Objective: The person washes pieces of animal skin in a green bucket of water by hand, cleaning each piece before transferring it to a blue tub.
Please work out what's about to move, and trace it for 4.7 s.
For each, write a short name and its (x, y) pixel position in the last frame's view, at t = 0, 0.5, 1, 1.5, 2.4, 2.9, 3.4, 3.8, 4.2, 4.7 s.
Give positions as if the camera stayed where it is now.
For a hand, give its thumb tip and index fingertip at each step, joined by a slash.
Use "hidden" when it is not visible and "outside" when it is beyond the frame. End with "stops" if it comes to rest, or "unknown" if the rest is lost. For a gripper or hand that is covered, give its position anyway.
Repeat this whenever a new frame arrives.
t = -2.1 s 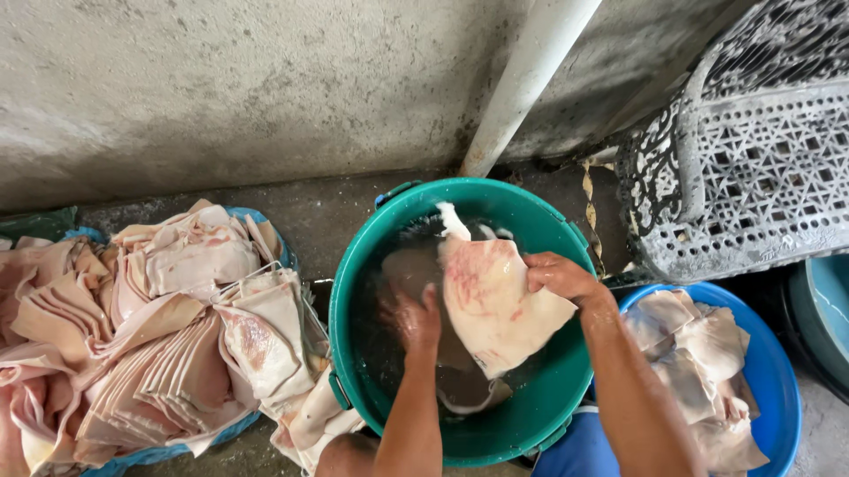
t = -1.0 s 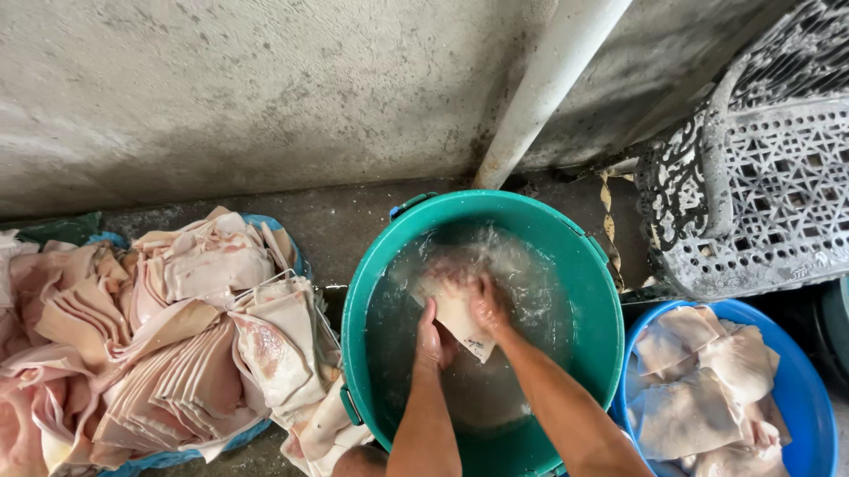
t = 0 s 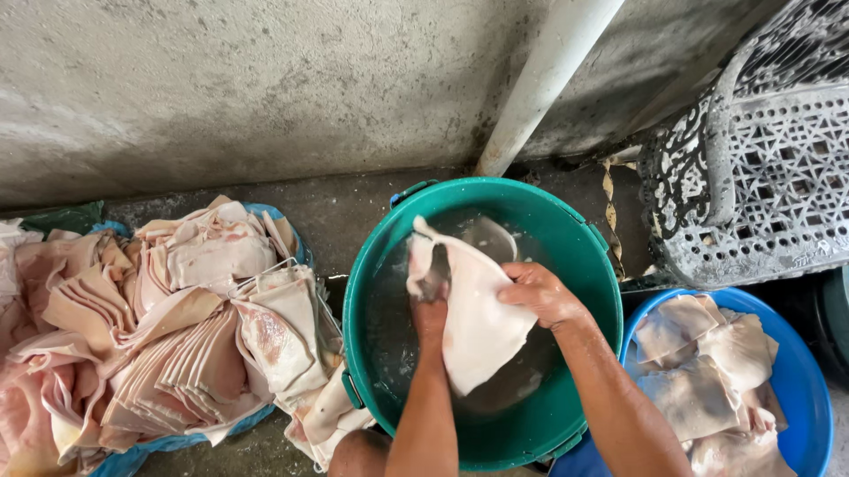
bunch of pale animal skin pieces: (475, 307) (457, 280) (460, 303) (469, 297) (443, 287) (442, 286) (441, 285) (444, 296) (437, 282) (451, 273)
left hand: (442, 283)/(424, 274) (436, 292)/(435, 288) (437, 319)/(436, 322) (437, 274)/(467, 273) (421, 294)/(417, 303) (415, 309)/(409, 311) (418, 298)/(414, 296) (427, 299)/(427, 299) (429, 300)/(444, 297) (432, 295)/(414, 291)
right hand: (505, 300)/(489, 289) (471, 284)/(493, 256) (431, 310)/(427, 291) (464, 291)/(456, 265) (495, 286)/(508, 282) (482, 322)/(490, 323) (477, 342)/(471, 322) (533, 316)/(509, 261) (485, 271)/(474, 238) (491, 340)/(498, 318)

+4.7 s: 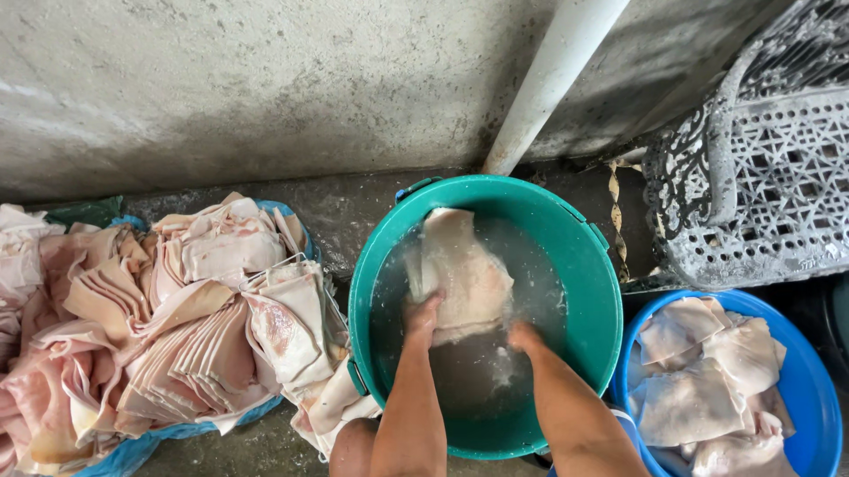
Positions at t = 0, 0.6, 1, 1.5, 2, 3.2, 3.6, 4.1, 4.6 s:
bunch of pale animal skin pieces: (462, 274) (457, 289) (465, 302) (460, 297) (461, 308) (461, 310) (462, 298) (457, 293) (477, 307)
left hand: (442, 296)/(425, 292) (444, 310)/(439, 305) (437, 302)/(452, 305) (446, 296)/(453, 300) (461, 311)/(456, 309) (450, 304)/(458, 310) (452, 299)/(458, 303) (411, 298)/(444, 295) (466, 314)/(449, 294)
right hand: (501, 341)/(508, 320) (553, 305)/(531, 291) (498, 302)/(500, 294) (465, 296)/(467, 277) (465, 296)/(464, 280) (483, 327)/(483, 320) (483, 304)/(482, 286) (484, 301)/(480, 281) (493, 324)/(490, 318)

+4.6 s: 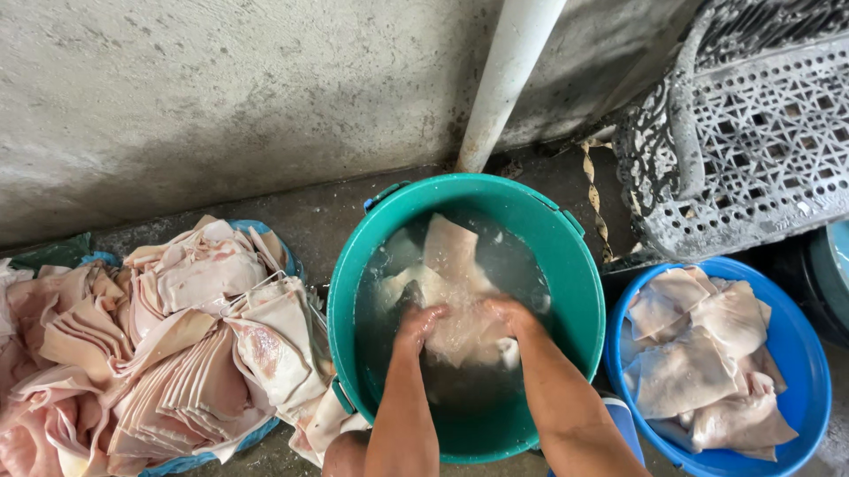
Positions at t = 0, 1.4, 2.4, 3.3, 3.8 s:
bunch of pale animal skin pieces: (455, 298) (488, 260) (481, 267) (473, 270) (463, 268)
left hand: (444, 308)/(426, 289) (485, 318)/(455, 266) (482, 319)/(457, 279) (470, 316)/(446, 280) (467, 317)/(443, 284)
right hand: (473, 313)/(471, 308) (516, 320)/(550, 279) (516, 322)/(552, 284) (505, 316)/(542, 270) (503, 312)/(541, 272)

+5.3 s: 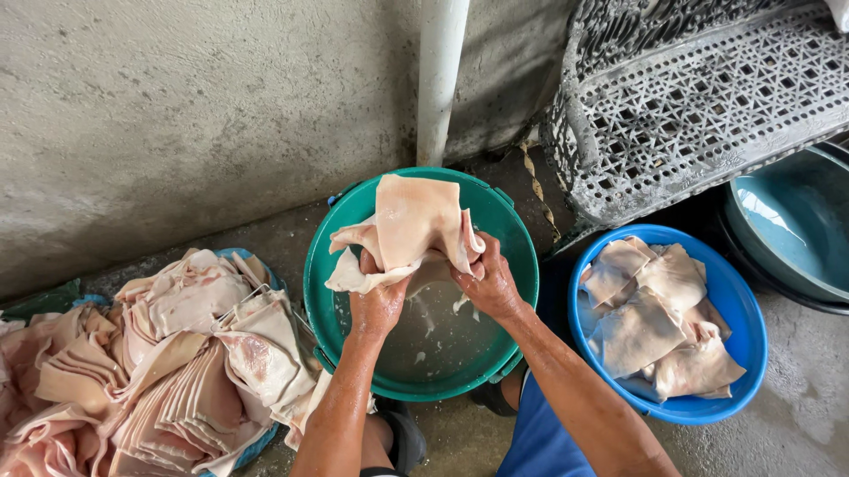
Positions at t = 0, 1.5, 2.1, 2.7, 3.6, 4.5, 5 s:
bunch of pale animal skin pieces: (411, 232) (422, 221) (467, 225) (656, 246) (619, 301) (621, 314) (621, 314)
left hand: (417, 263)/(394, 236) (427, 258)/(413, 234) (480, 257)/(467, 230) (690, 251)/(682, 235) (600, 315)/(598, 278) (605, 217)/(612, 179) (371, 271)/(363, 240)
right hand: (449, 268)/(466, 234) (461, 263)/(489, 227) (501, 277)/(539, 246) (678, 281)/(720, 276) (626, 327)/(644, 319) (623, 229)/(657, 196) (412, 264)/(425, 216)

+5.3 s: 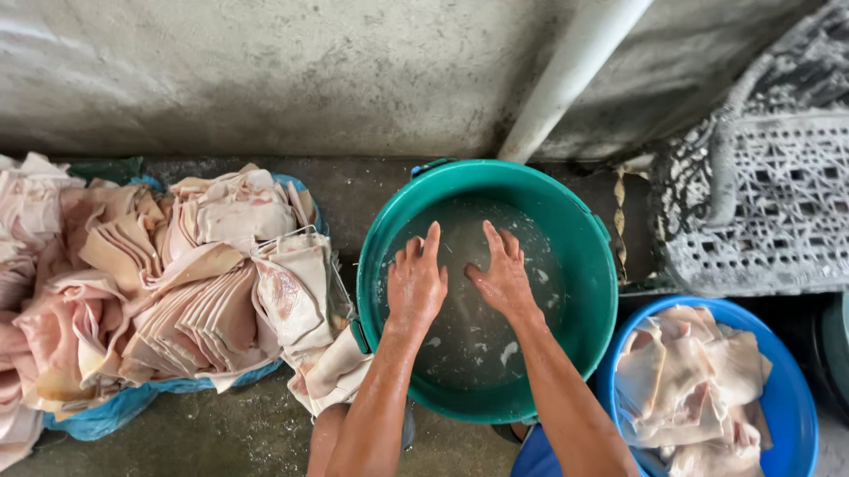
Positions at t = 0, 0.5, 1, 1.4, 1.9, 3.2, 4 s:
stack of folded animal skin pieces: hidden hidden (468, 262) (471, 278) (468, 300) (456, 294) (462, 275)
left hand: (442, 268)/(433, 223) (450, 284)/(442, 245) (435, 247)/(415, 247) (443, 255)/(449, 258) (437, 262)/(447, 266) (446, 256)/(429, 262) (438, 278)/(435, 278)
right hand: (470, 271)/(492, 222) (481, 297)/(505, 285) (459, 266)/(462, 264) (494, 225)/(504, 214) (464, 279)/(471, 269) (443, 281)/(443, 284) (517, 235)/(524, 219)

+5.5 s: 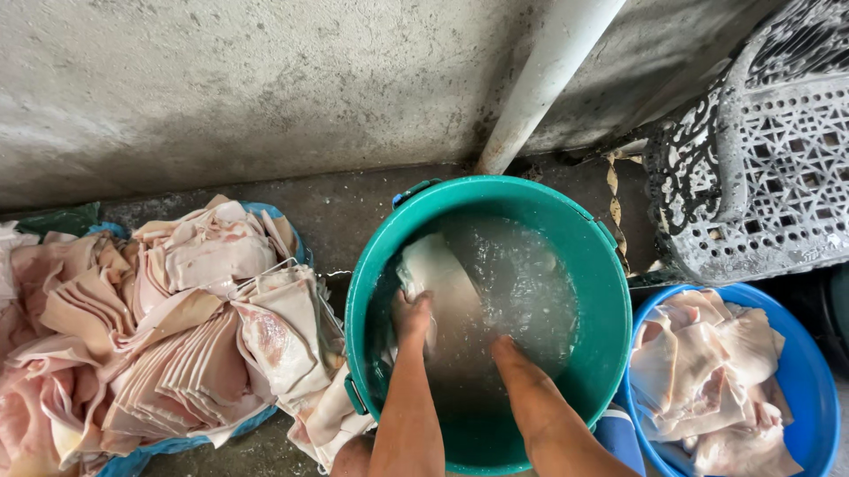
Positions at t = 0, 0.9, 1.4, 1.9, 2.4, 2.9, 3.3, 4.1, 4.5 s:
stack of folded animal skin pieces: (440, 291) (466, 326) (455, 316) (460, 304) (456, 302) (456, 330) (448, 284) (459, 311) (501, 257)
left hand: (426, 292)/(407, 289) (439, 297)/(450, 302) (416, 289)/(440, 291) (442, 286)/(450, 297) (417, 280)/(420, 280) (428, 312)/(419, 314) (440, 279)/(432, 264) (440, 307)/(425, 284) (481, 303)/(470, 246)
right hand: (456, 345)/(462, 326) (454, 296)/(446, 278) (445, 286)/(447, 262) (473, 285)/(482, 268) (465, 278)/(462, 266) (467, 318)/(480, 309) (466, 280)/(456, 275) (478, 314)/(479, 306) (522, 304)/(532, 280)

